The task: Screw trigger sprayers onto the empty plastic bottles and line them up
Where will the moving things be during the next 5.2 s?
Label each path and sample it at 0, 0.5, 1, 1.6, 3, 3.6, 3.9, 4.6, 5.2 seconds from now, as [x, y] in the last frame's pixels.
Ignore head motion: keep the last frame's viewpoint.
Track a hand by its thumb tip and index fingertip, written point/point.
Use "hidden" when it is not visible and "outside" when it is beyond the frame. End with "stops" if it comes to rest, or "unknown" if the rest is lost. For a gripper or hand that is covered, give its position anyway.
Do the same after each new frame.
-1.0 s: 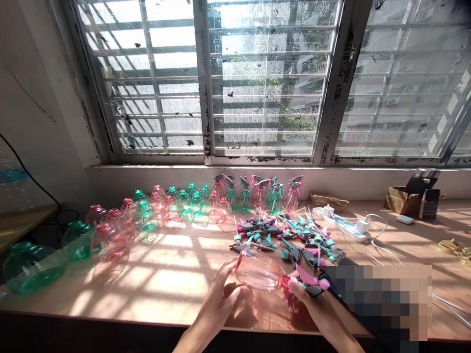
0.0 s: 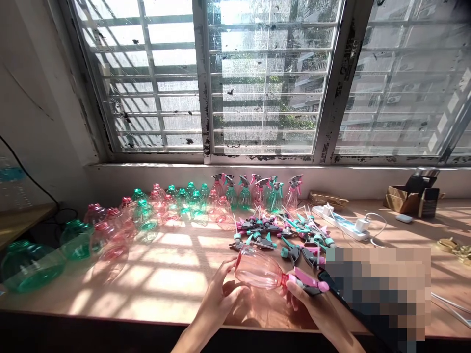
left hand: [246, 283]/[244, 261] [244, 282]/[243, 260] [245, 283]/[244, 259] [246, 286]/[244, 262] [243, 281]/[243, 262] [242, 283]/[241, 257] [241, 282]/[240, 258] [236, 272]/[243, 266] [237, 274]/[243, 262]

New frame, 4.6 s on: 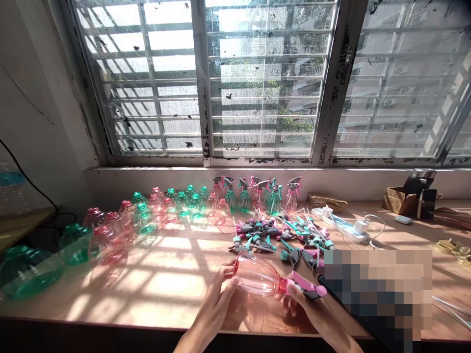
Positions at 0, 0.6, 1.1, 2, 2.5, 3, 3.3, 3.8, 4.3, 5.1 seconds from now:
left hand: [235, 275]/[242, 269] [236, 277]/[242, 265] [242, 287]/[239, 258] [242, 285]/[240, 266] [244, 288]/[241, 263] [245, 289]/[241, 266] [239, 282]/[241, 269] [241, 282]/[243, 269] [240, 280]/[244, 271] [244, 288]/[243, 272]

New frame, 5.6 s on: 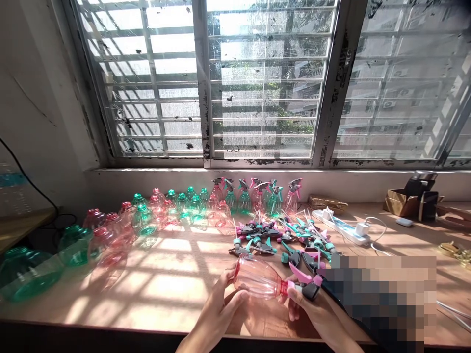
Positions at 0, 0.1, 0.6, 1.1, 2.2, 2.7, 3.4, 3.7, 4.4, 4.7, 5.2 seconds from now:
right hand: [288, 287]/[284, 299] [287, 289]/[283, 301] [286, 286]/[281, 283] [290, 285]/[287, 288] [285, 288]/[286, 300] [286, 288]/[289, 293] [285, 289]/[287, 301] [285, 287]/[289, 298] [284, 292]/[289, 298] [283, 290]/[288, 297] [281, 290]/[285, 291]

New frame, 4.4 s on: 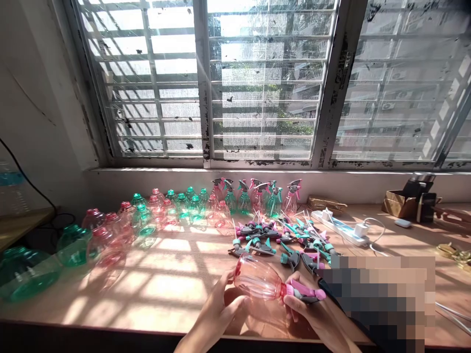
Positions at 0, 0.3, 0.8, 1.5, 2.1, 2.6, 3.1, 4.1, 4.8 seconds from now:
left hand: [244, 295]/[241, 268] [242, 291]/[242, 269] [241, 288]/[243, 275] [245, 294]/[242, 279] [246, 292]/[240, 267] [243, 293]/[242, 266] unknown

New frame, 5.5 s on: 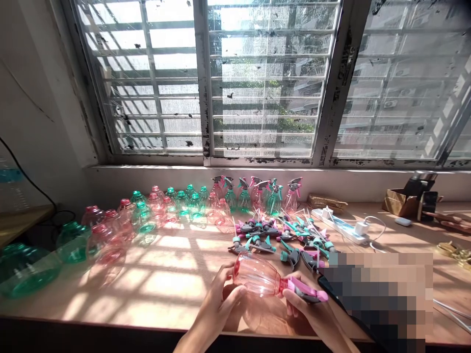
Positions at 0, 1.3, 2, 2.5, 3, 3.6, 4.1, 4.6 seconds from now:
right hand: [282, 288]/[284, 289] [282, 288]/[284, 289] [283, 287]/[286, 292] [283, 287]/[285, 291] [283, 286]/[285, 295] [282, 285]/[285, 292] [284, 286]/[286, 296] [286, 283]/[289, 299]

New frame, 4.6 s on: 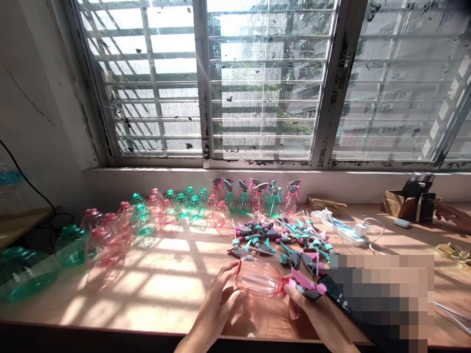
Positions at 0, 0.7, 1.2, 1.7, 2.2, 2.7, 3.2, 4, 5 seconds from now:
right hand: [286, 285]/[289, 302] [283, 288]/[288, 297] [280, 290]/[285, 295] [280, 294]/[282, 288] [279, 293]/[283, 293] [279, 294]/[285, 297] [279, 293]/[286, 302] [278, 298]/[282, 294] [283, 289]/[282, 296]

